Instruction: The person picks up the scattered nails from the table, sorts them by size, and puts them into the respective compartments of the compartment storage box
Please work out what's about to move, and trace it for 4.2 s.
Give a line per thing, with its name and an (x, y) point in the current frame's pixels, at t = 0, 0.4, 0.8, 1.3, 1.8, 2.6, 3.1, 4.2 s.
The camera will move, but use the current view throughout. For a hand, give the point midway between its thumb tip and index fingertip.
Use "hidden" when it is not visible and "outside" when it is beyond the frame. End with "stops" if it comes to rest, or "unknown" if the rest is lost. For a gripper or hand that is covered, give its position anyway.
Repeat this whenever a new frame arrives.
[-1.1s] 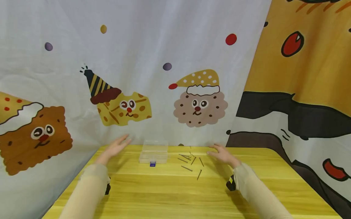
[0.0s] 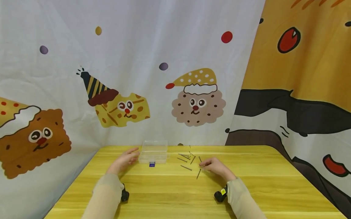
long metal nail: (199, 173) (199, 173) (199, 174) (199, 174) (198, 175) (196, 170) (195, 160) (181, 145)
right hand: (202, 167) (201, 170) (201, 171) (201, 171) (202, 172) (202, 169) (200, 158) (186, 145)

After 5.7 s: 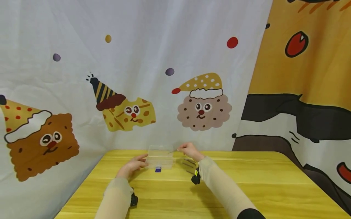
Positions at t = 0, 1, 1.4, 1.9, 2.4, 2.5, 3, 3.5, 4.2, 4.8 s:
long metal nail: (173, 151) (168, 159) stops
right hand: (178, 150) (172, 157) (171, 158) (181, 153) (195, 151) (197, 151) (208, 159) (207, 164) (209, 164) (210, 166)

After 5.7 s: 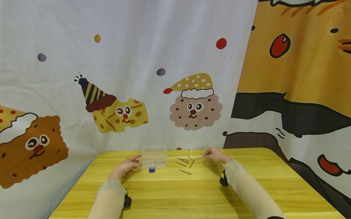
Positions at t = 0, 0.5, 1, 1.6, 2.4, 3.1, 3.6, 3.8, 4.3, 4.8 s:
long metal nail: (198, 158) (189, 154) (176, 153) (165, 153) (161, 159) stops
right hand: (205, 158) (194, 152) (182, 153) (173, 151) (164, 158) (177, 150) (193, 153) (196, 158) (195, 162) (194, 162)

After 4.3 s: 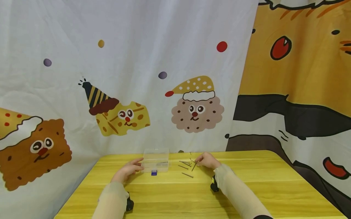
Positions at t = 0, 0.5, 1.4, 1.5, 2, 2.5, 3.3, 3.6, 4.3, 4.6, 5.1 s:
long metal nail: (194, 167) (194, 167) (193, 166) (193, 164) (192, 156) (189, 153) (182, 151) (177, 152) (166, 157) (165, 159) (163, 161)
right hand: (197, 165) (197, 165) (199, 165) (199, 163) (197, 155) (195, 151) (187, 150) (183, 151) (172, 156) (169, 158) (167, 160)

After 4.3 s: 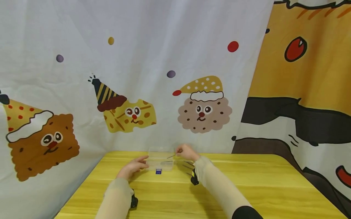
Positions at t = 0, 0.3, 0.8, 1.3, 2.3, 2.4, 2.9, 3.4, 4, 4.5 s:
right hand: (176, 156) (174, 158) (172, 160) (173, 158) (194, 168) (195, 169) (198, 176) stops

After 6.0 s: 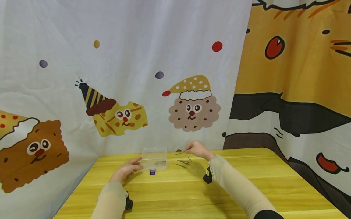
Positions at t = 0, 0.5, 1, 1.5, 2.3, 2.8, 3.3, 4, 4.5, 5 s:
long metal nail: (179, 153) (173, 152) (167, 153) (162, 156) (159, 161) (158, 162) (158, 163) hidden hidden hidden
right hand: (185, 153) (179, 151) (173, 152) (168, 156) (164, 160) (163, 161) (163, 160) (178, 157) (185, 164) (186, 168)

